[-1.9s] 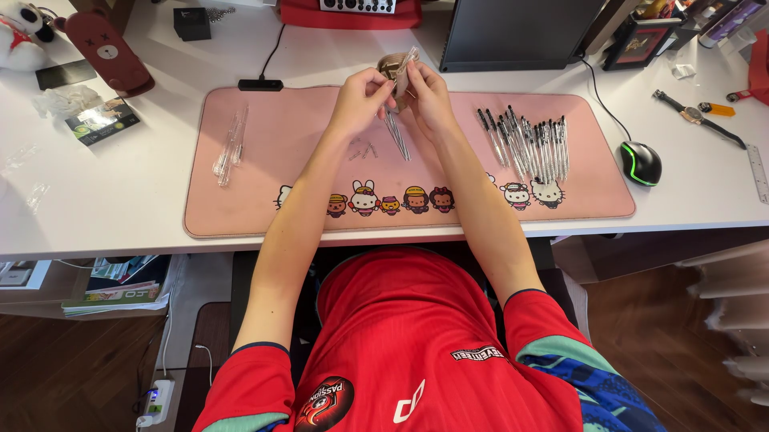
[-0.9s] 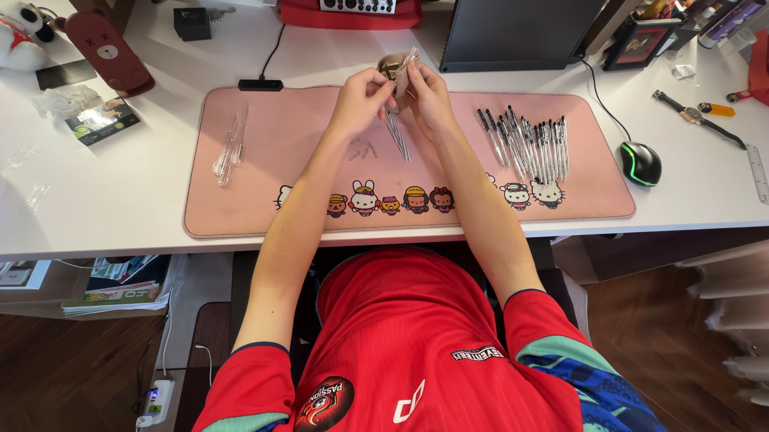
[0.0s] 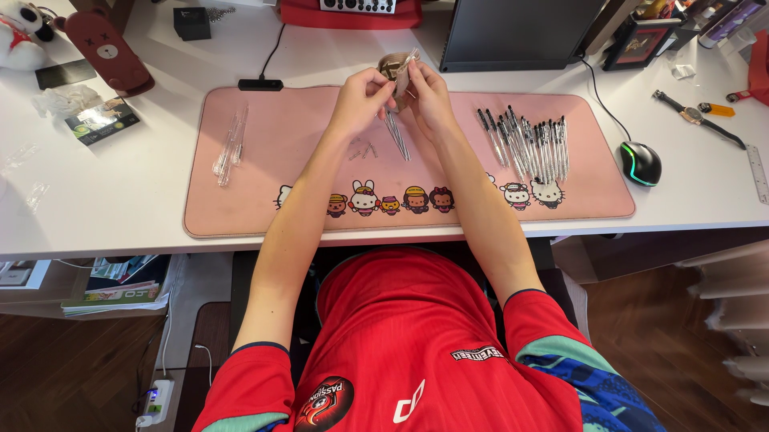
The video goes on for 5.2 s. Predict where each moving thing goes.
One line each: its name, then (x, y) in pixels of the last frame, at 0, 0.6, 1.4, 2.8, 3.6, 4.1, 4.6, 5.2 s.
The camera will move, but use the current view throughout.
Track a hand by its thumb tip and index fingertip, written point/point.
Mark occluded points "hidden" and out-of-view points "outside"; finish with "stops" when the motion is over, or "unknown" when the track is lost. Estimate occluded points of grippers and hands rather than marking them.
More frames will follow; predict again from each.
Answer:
brown cleaning cloth: (396, 70) (403, 72) (400, 76) (388, 96) (382, 93) (385, 92) (388, 93) (402, 61)
clear pen barrel: (401, 72) (403, 70) (399, 73) (387, 74) (366, 70) (361, 63) (345, 44) (351, 25)
left hand: (393, 85)/(388, 92) (392, 83)/(386, 87) (396, 90)/(389, 88) (385, 63)/(389, 62) (344, 40)/(350, 44) (333, 35)/(338, 38) (356, 45)/(359, 48) (347, 50)/(358, 50)
right hand: (410, 61)/(405, 75) (419, 60)/(408, 61) (416, 60)/(414, 79) (391, 73)/(395, 93) (381, 83)/(391, 104) (386, 79)/(391, 100) (393, 72)/(393, 88) (421, 57)/(413, 60)

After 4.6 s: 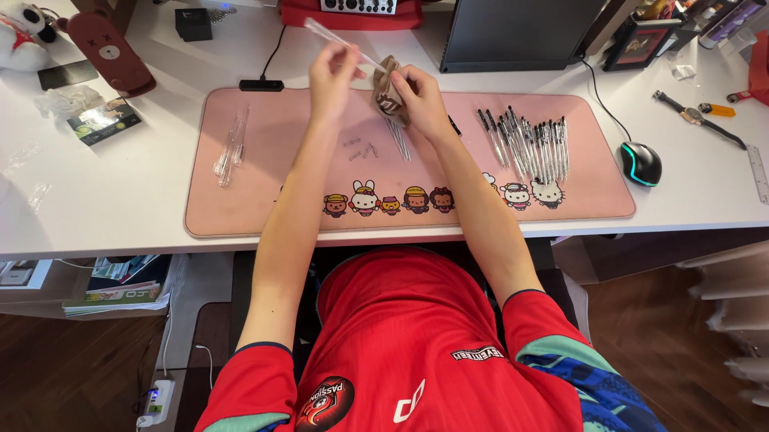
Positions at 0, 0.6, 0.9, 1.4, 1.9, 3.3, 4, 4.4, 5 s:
brown cleaning cloth: (388, 94) (401, 63) (389, 67) (387, 70) (383, 78) stops
clear pen barrel: (345, 46) (351, 26) (357, 31) (359, 37) (354, 43) (351, 33) (405, 93) (404, 89) (399, 86)
small metal pen spring: (352, 142) (352, 142) (352, 142) (352, 142) (352, 142) hidden (433, 66) (430, 58) hidden
left hand: (356, 46)/(359, 49) (347, 51)/(358, 51) (350, 52)/(361, 53) (352, 61)/(360, 56) (353, 62)/(356, 56) (350, 59)/(355, 53) (397, 103)/(407, 107) (396, 99)/(406, 105) (398, 92)/(406, 96)
right hand: (393, 73)/(393, 89) (420, 59)/(413, 61) (410, 69)/(404, 65) (407, 72)/(404, 62) (415, 85)/(412, 86) (385, 107)/(379, 108) (442, 58)/(443, 50) (435, 61)/(431, 53) (422, 67)/(418, 49)

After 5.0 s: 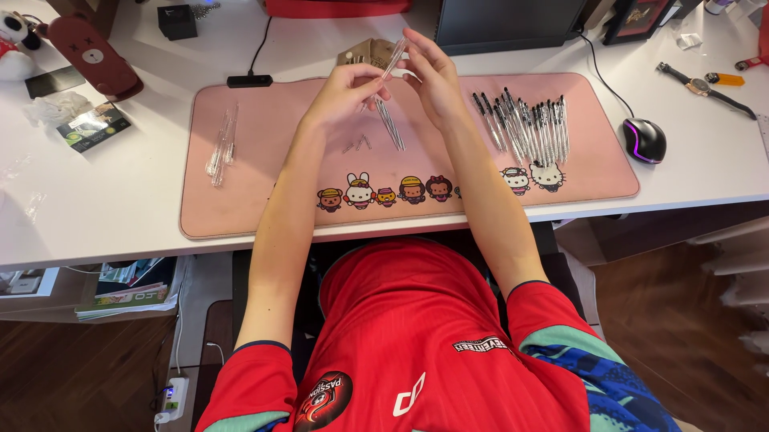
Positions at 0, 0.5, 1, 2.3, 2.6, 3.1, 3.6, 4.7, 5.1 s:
brown cleaning cloth: (367, 55) (367, 55) (367, 55) (367, 55) (367, 55) (367, 55) (350, 64) (376, 45) (366, 46)
clear pen barrel: (387, 72) (377, 94) (312, 117) (310, 118) (308, 122) hidden hidden (298, 104) (298, 104)
thin pen ink refill: (392, 125) (392, 125) (392, 125) hidden hidden (353, 30) (334, 35) (383, 68) (383, 53)
left hand: (386, 78)/(394, 82) (383, 78)/(387, 81) (312, 102)/(302, 103) (316, 90)/(299, 99) (320, 75)/(311, 86) (353, 56)/(358, 65) (335, 57)/(343, 65) (375, 75)/(373, 81) (371, 71)/(368, 78)
right hand: (410, 51)/(405, 32) (392, 64)/(389, 41) (399, 114)/(408, 115) (410, 142)/(407, 116) (398, 103)/(411, 110) (359, 34)/(358, 40) (347, 66)/(348, 68) (398, 39)/(402, 60) (385, 44)/(388, 64)

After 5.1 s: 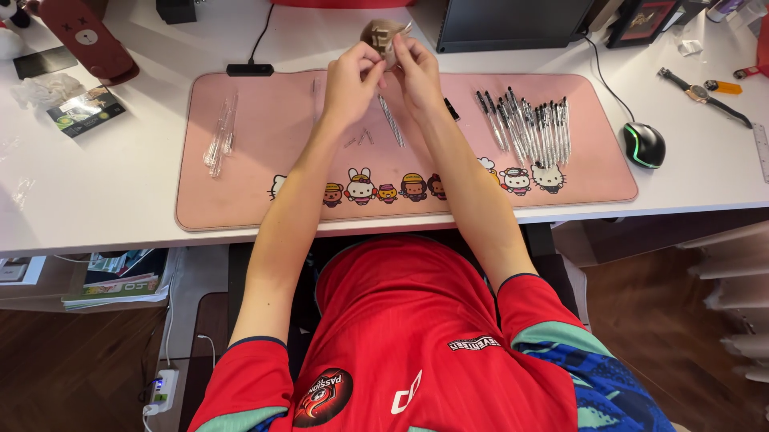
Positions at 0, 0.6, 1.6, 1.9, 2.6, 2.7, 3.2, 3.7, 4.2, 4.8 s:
brown cleaning cloth: (384, 37) (385, 39) (399, 37) (397, 36) (388, 41) (387, 41) (377, 45) (376, 43) (378, 45) (403, 38)
thin pen ink refill: (394, 46) (394, 50) (388, 50) (389, 52) (366, 43) (376, 51) (384, 56) (392, 38) (394, 39) (394, 55)
left hand: (381, 64)/(378, 71) (381, 69)/(379, 69) (369, 52)/(388, 46) (386, 69)/(397, 46) (374, 45)/(373, 50) (382, 53)/(378, 52) (385, 57)/(366, 60) (378, 67)/(374, 69) (380, 69)/(377, 71) (377, 75)/(376, 76)
right hand: (396, 37)/(398, 58) (398, 38)/(403, 60) (418, 33)/(405, 35) (417, 34)/(403, 35) (402, 36)/(396, 45) (397, 37)/(397, 57) (386, 43)/(390, 66) (384, 47)/(389, 68) (388, 43)/(393, 66) (431, 27)/(427, 46)

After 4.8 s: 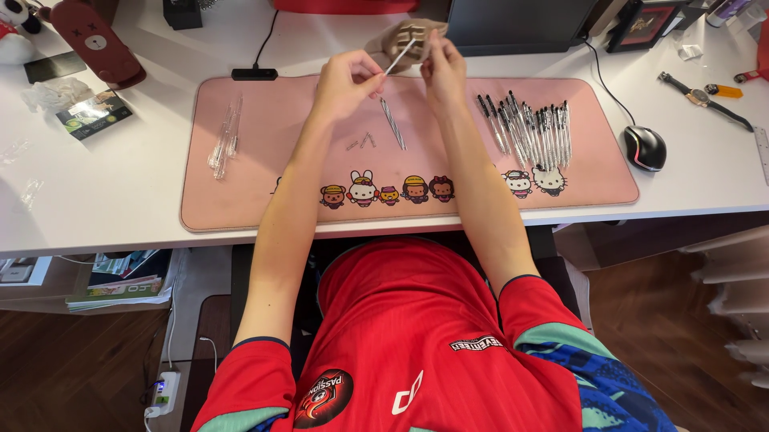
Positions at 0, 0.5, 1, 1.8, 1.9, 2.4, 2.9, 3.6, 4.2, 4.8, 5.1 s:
brown cleaning cloth: (406, 43) (398, 54) (377, 55) stops
clear pen barrel: hidden hidden hidden hidden hidden hidden (341, 91) (362, 96) (360, 99) (360, 96) (359, 91)
thin pen ink refill: (398, 60) (366, 29) (373, 39) (407, 55) (410, 55) (412, 55) (414, 53) (415, 49) (412, 50) (389, 62) (359, 91)
left hand: (381, 79)/(379, 80) (357, 54)/(356, 58) (364, 58)/(363, 61) (373, 63)/(367, 69) (349, 71)/(342, 76) (321, 91)/(312, 76) (352, 63)/(353, 60) (379, 76)/(382, 76) (380, 80)/(383, 78) (376, 73)/(379, 72) (374, 69)/(376, 69)
right hand: (434, 32)/(430, 50) (428, 49)/(431, 43) (391, 63)/(391, 49) (416, 42)/(416, 35) (421, 43)/(427, 30) (424, 44)/(432, 29) (425, 42)/(434, 27) (430, 36)/(440, 23) (424, 38)/(434, 25) (400, 47)/(405, 40) (385, 55)/(383, 59)

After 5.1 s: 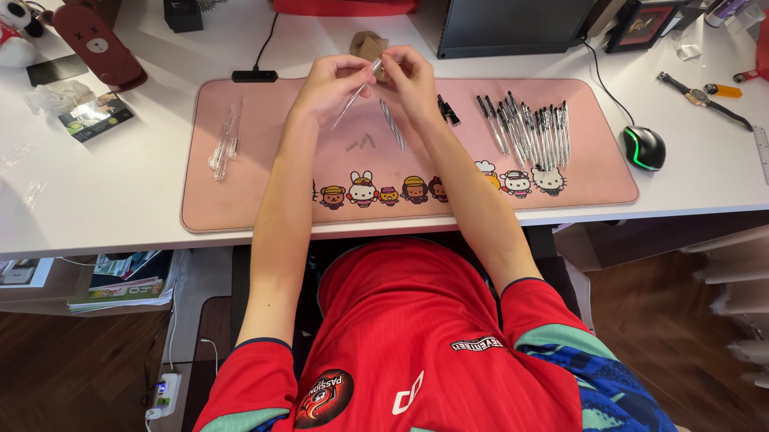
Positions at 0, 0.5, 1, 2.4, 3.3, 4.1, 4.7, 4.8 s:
clear pen barrel: (357, 92) (348, 83) (330, 107) hidden hidden (320, 98) stops
left hand: (372, 70)/(375, 70) (359, 56)/(361, 53) (332, 86)/(327, 73) (374, 59)/(370, 72) (361, 58)/(355, 64) (385, 64)/(375, 75) (374, 70)/(374, 69) (374, 70)/(374, 71)
right hand: (383, 56)/(381, 60) (375, 64)/(366, 42) (416, 92)/(417, 91) (372, 69)/(378, 76) (408, 66)/(409, 65) (383, 59)/(376, 60) (393, 54)/(387, 56) (393, 56)/(386, 58)

